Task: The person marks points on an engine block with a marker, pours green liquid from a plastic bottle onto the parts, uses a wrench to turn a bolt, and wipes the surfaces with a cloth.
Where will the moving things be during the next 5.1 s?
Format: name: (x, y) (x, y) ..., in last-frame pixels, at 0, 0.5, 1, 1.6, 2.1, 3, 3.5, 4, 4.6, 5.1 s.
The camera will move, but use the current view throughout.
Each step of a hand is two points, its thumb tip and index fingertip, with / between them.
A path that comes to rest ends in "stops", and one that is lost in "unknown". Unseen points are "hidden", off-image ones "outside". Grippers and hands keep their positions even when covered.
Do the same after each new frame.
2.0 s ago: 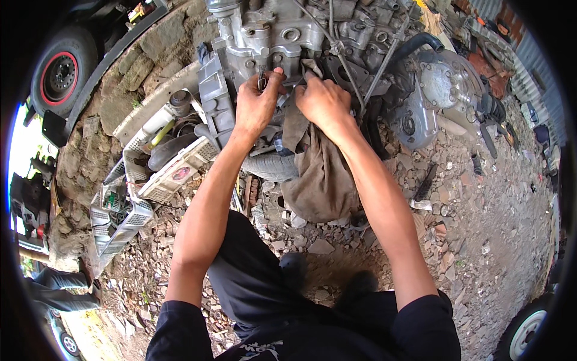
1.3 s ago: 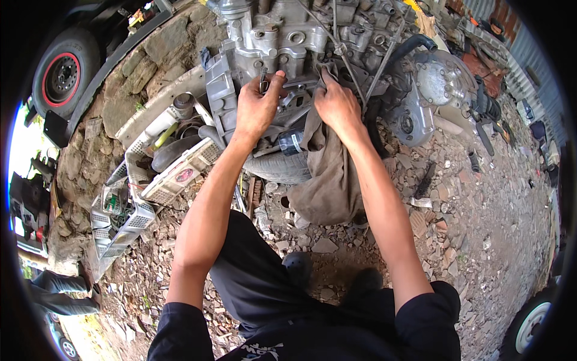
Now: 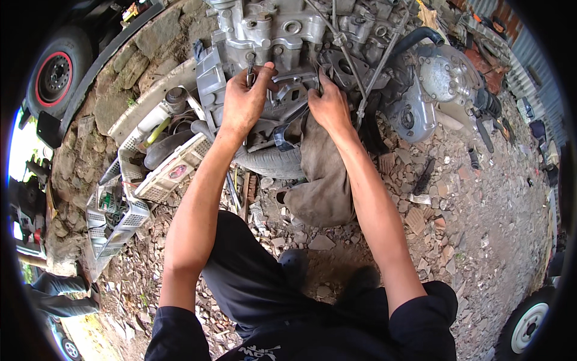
brown cloth rag: (321, 171) (327, 192) (319, 191) (318, 182) (324, 181) (319, 157) (310, 160) (296, 166) (324, 191) (358, 215)
slim metal wrench: (251, 78) (259, 77) (257, 77) (258, 77) (264, 77) (242, 78) (234, 83) (220, 78) (244, 69) (262, 81)
left hand: (274, 65)/(275, 78) (282, 62)/(281, 76) (279, 64)/(279, 77) (280, 66)/(279, 81) (284, 67)/(282, 82) (264, 64)/(264, 80) (251, 68)/(253, 87) (239, 60)/(243, 74) (252, 55)/(267, 72) (280, 65)/(286, 83)
right hand: (315, 90)/(319, 72) (316, 129)/(322, 112) (318, 123)/(336, 93) (312, 112)/(321, 92) (314, 119)/(320, 102) (322, 85)/(325, 70) (289, 90)/(293, 68) (315, 95)/(327, 65) (301, 141)/(289, 140) (396, 174)/(396, 174)

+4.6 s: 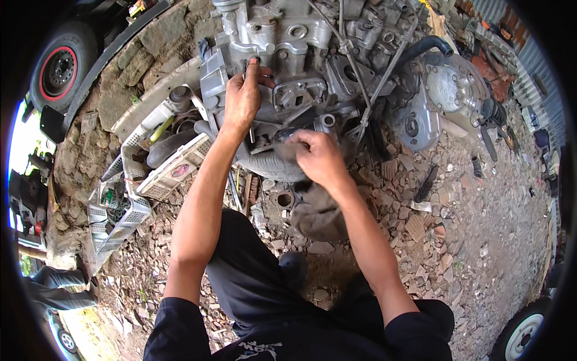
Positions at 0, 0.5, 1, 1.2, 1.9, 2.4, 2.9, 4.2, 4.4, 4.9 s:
brown cloth rag: (320, 206) (356, 222) (339, 232) stops
plastic bottle with blue cap: hidden (333, 180) (330, 172) (329, 171) (340, 158) (347, 102) (342, 97) (316, 144) (333, 145) (350, 64)
slim metal wrench: (245, 74) (263, 86) (260, 86) (264, 89) (267, 92) (256, 89) (257, 91) (270, 92) (276, 92) (252, 94)
left hand: (253, 60)/(268, 77) (281, 71)/(288, 89) (273, 76)/(280, 94) (277, 80)/(281, 102) (278, 81)/(282, 101) (265, 77)/(272, 99) (263, 77)/(270, 100) (295, 82)/(296, 96) (301, 79)/(300, 99) (271, 81)/(276, 100)
right hand: (300, 148)/(289, 146) (396, 181)/(396, 181) (322, 186)/(342, 160) (319, 182)/(338, 162) (319, 156)/(348, 124) (298, 82)/(317, 79) (305, 59)/(312, 73) (293, 172)/(336, 123) (301, 147)/(346, 108) (316, 64)/(347, 50)

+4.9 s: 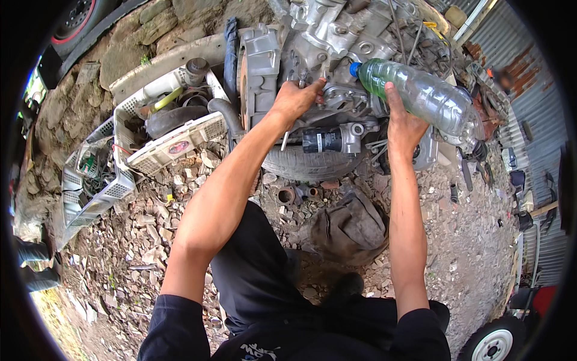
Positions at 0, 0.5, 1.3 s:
plastic bottle with blue cap: (418, 96) (412, 95) (341, 172)
slim metal wrench: (301, 86) (304, 85) (284, 135)
left hand: (326, 80)/(321, 98) (327, 84)/(318, 100) (337, 117)/(319, 116)
right hand: (387, 83)/(407, 80) (384, 87)/(403, 82) (331, 167)/(348, 138)

